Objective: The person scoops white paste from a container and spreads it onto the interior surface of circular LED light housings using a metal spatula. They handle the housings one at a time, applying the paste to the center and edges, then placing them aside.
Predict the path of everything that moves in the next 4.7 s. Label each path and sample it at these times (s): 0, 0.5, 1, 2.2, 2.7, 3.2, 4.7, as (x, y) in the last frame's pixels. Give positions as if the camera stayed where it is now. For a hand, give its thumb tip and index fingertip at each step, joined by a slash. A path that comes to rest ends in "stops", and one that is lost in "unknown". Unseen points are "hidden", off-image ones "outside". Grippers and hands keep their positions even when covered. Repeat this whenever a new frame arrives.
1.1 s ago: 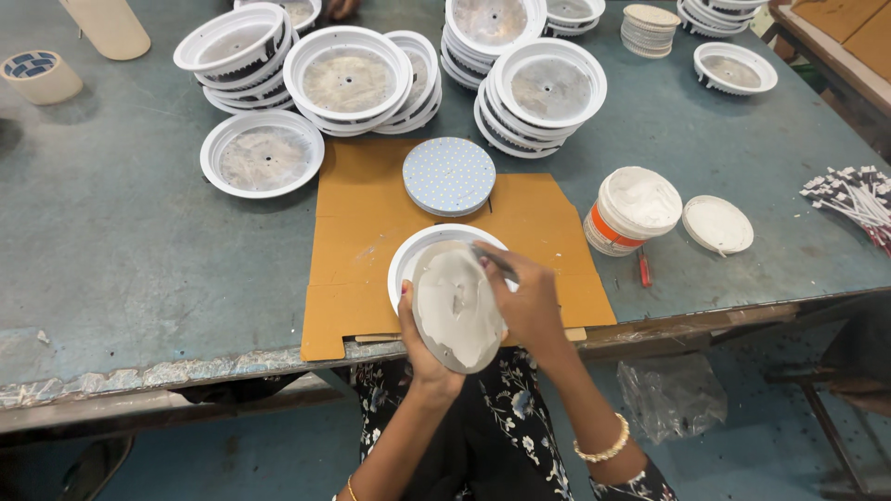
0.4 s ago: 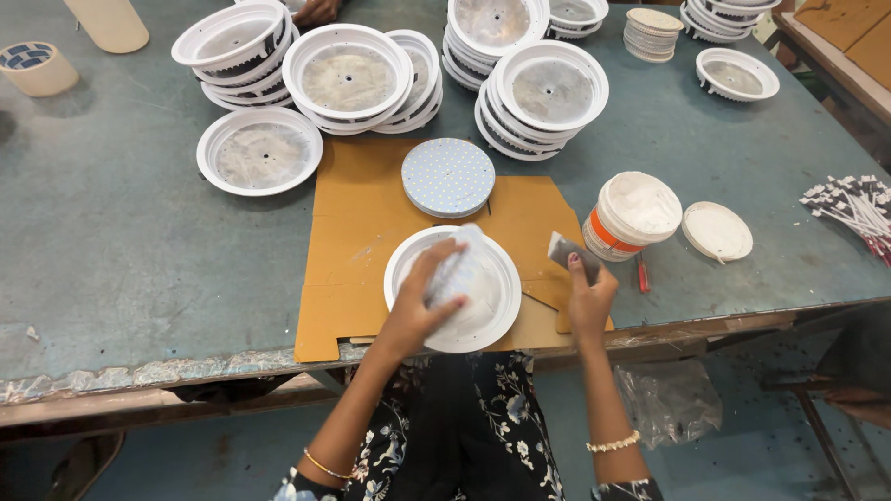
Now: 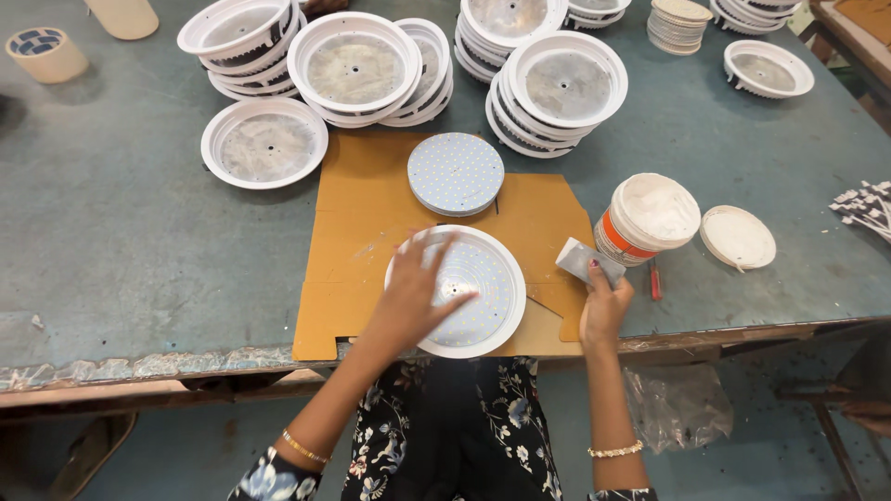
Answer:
round LED circuit board: (457, 289) (452, 288) (88, 273) outside outside outside hidden
white round light housing: (455, 291) (453, 288) (85, 271) outside outside outside hidden
metal spatula: (588, 263) (591, 260) (598, 253) (592, 240) (598, 244) (601, 250) (580, 271)
white round light housing: (354, 65) (354, 65) (354, 65) (354, 65) (354, 65) (354, 65) (411, 222)
left hand: (476, 294)/(452, 230) (401, 302)/(398, 278) (55, 315)/(38, 317) unknown
right hand: (595, 263)/(594, 257) (599, 262)/(603, 251) (602, 252)/(608, 240) (594, 247)/(599, 229) (599, 250)/(603, 233) (604, 255)/(607, 231) (585, 270)/(582, 266)

